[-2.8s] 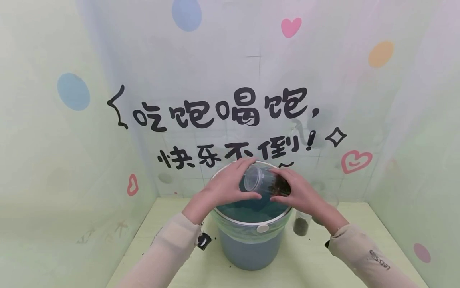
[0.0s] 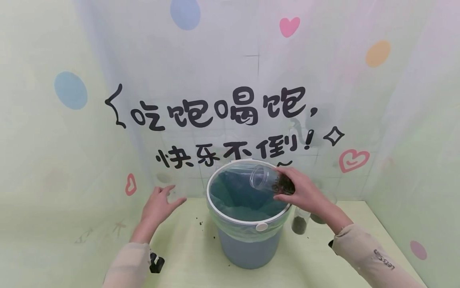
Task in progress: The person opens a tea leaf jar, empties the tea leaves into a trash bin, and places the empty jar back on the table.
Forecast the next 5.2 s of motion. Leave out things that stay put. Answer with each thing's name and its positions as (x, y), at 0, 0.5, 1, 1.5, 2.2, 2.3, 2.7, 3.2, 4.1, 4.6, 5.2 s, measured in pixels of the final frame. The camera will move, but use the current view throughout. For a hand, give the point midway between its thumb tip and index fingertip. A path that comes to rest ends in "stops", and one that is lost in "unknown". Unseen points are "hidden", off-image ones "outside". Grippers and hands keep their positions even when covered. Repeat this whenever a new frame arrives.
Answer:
clear round jar lid: (172, 194) (177, 214) (178, 232) (181, 243) (182, 250) (182, 250) (181, 252) stops
left hand: (173, 192) (173, 213) (172, 231) (176, 242) (176, 250) (176, 251) (176, 253) (176, 253) (175, 248) (175, 240) (178, 227)

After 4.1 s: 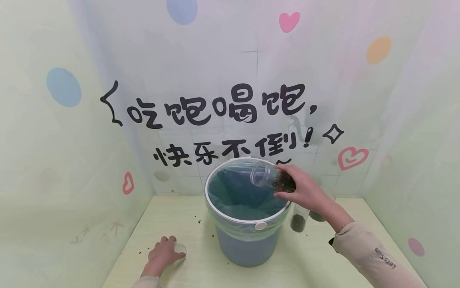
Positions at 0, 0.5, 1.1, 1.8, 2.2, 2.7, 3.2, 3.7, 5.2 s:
left hand: (174, 247) (174, 239) (176, 225) (183, 208) (185, 195) (187, 180) (198, 174) (202, 179) (204, 181)

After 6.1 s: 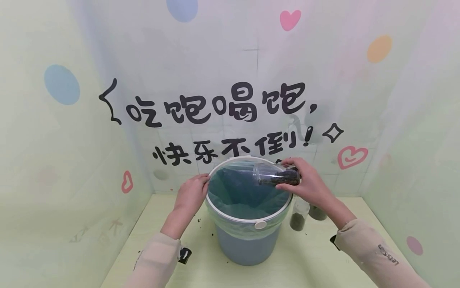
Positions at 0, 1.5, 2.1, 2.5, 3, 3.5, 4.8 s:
clear plastic tea jar: (277, 174) (276, 177) (276, 177) (276, 178) (275, 179) (274, 178) (273, 183)

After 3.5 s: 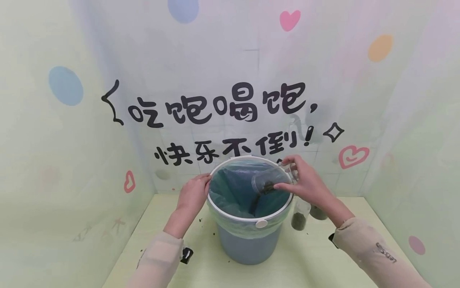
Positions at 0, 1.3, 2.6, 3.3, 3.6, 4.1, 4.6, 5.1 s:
clear plastic tea jar: (275, 178) (273, 182) (276, 176) (276, 174) (277, 170) (284, 165) (296, 165) (303, 166)
right hand: (272, 174) (266, 174) (278, 174) (275, 174) (275, 172) (284, 168) (291, 163) (296, 165)

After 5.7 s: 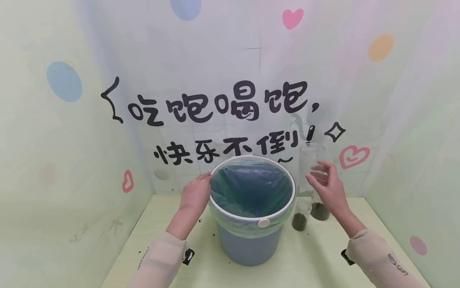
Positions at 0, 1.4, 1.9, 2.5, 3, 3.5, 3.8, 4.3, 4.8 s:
clear plastic tea jar: (313, 168) (327, 181) (332, 189) (343, 198) (347, 207) (351, 214) (352, 216) (354, 221) (355, 224)
right hand: (305, 168) (321, 180) (327, 186) (338, 193) (344, 201) (349, 208) (349, 212) (350, 221) (352, 227)

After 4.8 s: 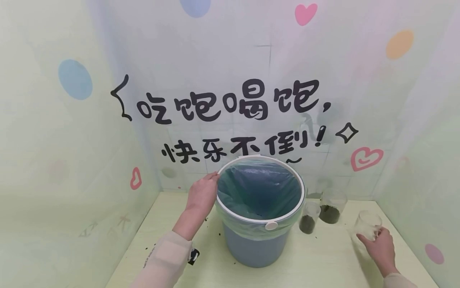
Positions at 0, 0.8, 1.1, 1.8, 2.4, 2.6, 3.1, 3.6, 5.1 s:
right hand: (363, 232) (363, 235) (364, 235) (367, 226) (370, 220) (372, 218) (368, 212) (362, 205) (347, 201)

